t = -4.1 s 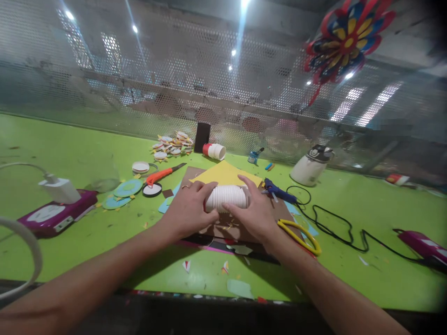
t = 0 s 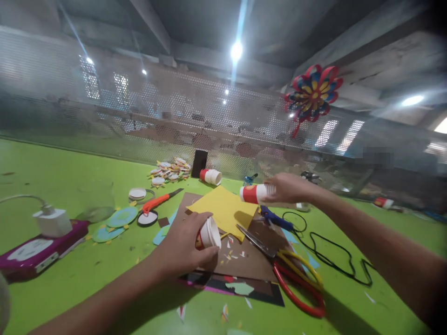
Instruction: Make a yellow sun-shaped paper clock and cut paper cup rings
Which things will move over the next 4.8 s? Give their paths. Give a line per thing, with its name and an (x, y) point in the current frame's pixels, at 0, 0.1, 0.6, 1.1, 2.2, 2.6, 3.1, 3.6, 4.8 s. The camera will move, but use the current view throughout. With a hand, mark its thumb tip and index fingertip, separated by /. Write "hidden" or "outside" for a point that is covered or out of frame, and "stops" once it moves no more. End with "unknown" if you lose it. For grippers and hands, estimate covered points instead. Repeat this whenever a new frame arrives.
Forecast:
long stack of red and white paper cups: (258, 194) (254, 184) (233, 180) (225, 179) (226, 176) (227, 175) (230, 176) (240, 179) (240, 179)
short stack of red and white paper cups: (210, 176) (210, 176) (210, 176) (210, 176) (217, 174) (219, 173) (217, 174) (221, 175) (221, 175)
red and white paper cup: (204, 234) (207, 238) (203, 237) (206, 240) (203, 235) (204, 235) (204, 228) (215, 229) (225, 230)
red and white paper cup: hidden hidden hidden hidden hidden hidden hidden (233, 231) (246, 182)
left hand: (213, 248)/(213, 218) (215, 252)/(215, 219) (208, 250)/(217, 217) (218, 256)/(219, 222) (211, 245)/(221, 217) (211, 248)/(219, 221) (210, 241)/(211, 211) (222, 241)/(226, 213) (230, 244)/(230, 214)
right hand: (263, 200)/(266, 192) (258, 189)/(262, 183) (237, 180)/(238, 177) (228, 180)/(229, 176) unknown

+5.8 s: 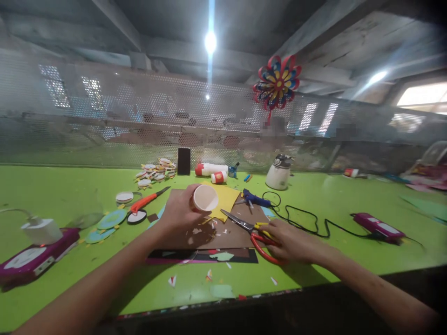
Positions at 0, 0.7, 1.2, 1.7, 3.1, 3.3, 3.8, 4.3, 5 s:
red and white paper cup: (204, 199) (189, 193) (193, 188) (210, 204) (211, 204) (211, 204) (190, 189) (168, 179) (183, 185)
large scissors with red and yellow handles: (254, 232) (255, 229) (243, 200) (231, 199) (237, 201) (237, 201) (233, 207) (225, 221) (226, 223)
left hand: (208, 212)/(204, 189) (193, 192)/(194, 188) (194, 200)/(195, 178) (205, 214)/(212, 193) (203, 212)/(204, 194) (207, 212)/(203, 191) (184, 185)/(185, 177) (159, 173)/(164, 169) (174, 181)/(182, 175)
right hand: (266, 243)/(258, 234) (257, 234)/(256, 228) (237, 211)/(232, 201) (217, 202)/(222, 191) (226, 203)/(226, 191) (221, 205)/(224, 191) (220, 205)/(219, 199) (214, 225)/(214, 226) (215, 225)/(213, 228)

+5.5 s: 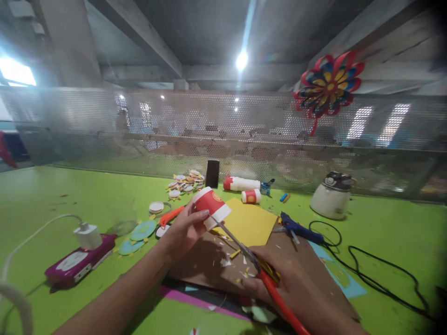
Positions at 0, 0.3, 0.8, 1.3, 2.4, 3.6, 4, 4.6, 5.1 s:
red and white paper cup: (212, 207) (213, 207) (215, 210) (216, 211) (216, 212) (217, 213) (219, 215) (220, 216) (219, 219)
left hand: (209, 211)/(209, 191) (210, 210)/(211, 192) (215, 213)/(212, 193) (218, 213)/(213, 192) (217, 214)/(214, 195) (218, 215)/(215, 196) (219, 217)/(218, 200) (214, 211)/(219, 204) (210, 210)/(217, 201)
right hand: (245, 281)/(243, 264) (252, 271)/(242, 268) (253, 270)/(243, 270) (254, 268)/(246, 271) (248, 265)/(250, 280) (253, 263)/(244, 276) (247, 267)/(255, 289) (254, 266)/(242, 274) (248, 268)/(252, 283)

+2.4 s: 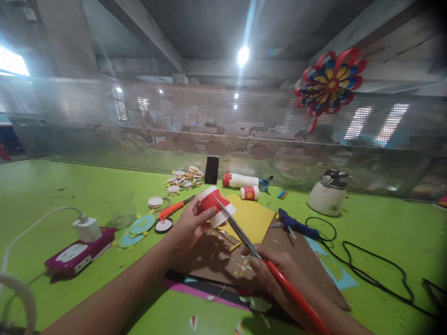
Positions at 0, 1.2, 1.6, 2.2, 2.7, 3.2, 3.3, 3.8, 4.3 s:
large scissors with red and yellow handles: (262, 259) (259, 258) (260, 260) (257, 254) (258, 261) (263, 257) (262, 256) (273, 239) (267, 255)
left hand: (217, 208)/(214, 190) (217, 210)/(215, 191) (219, 211)/(218, 195) (214, 205)/(218, 199) (209, 204)/(217, 196) (203, 207)/(211, 196) (201, 205)/(209, 193) (207, 205)/(206, 190) (215, 211)/(212, 196)
right hand: (247, 257)/(248, 272) (252, 254)/(242, 268) (246, 259)/(253, 280) (253, 257)/(240, 266) (246, 260)/(249, 274) (261, 256)/(254, 274) (260, 256)/(253, 273) (267, 248)/(262, 243) (262, 262)/(252, 255)

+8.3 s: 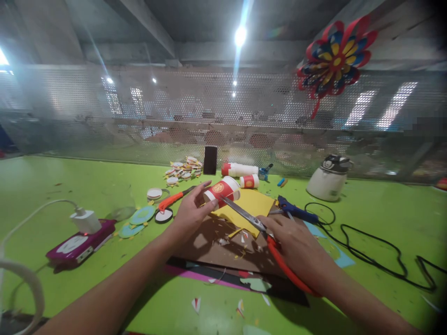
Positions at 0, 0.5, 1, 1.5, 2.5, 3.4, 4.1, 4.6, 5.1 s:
left hand: (219, 199)/(211, 181) (224, 208)/(213, 181) (225, 208)/(214, 181) (224, 207)/(220, 189) (219, 198)/(217, 196) (218, 198)/(219, 198) (218, 200)/(215, 197) (220, 202)/(216, 197) (219, 201)/(219, 199)
right hand: (269, 236)/(258, 225) (268, 236)/(257, 226) (270, 235)/(255, 227) (270, 238)/(257, 239) (264, 237)/(255, 235) (259, 238)/(251, 236) (258, 237)/(252, 237) (259, 236)/(255, 237) (255, 236)/(252, 235)

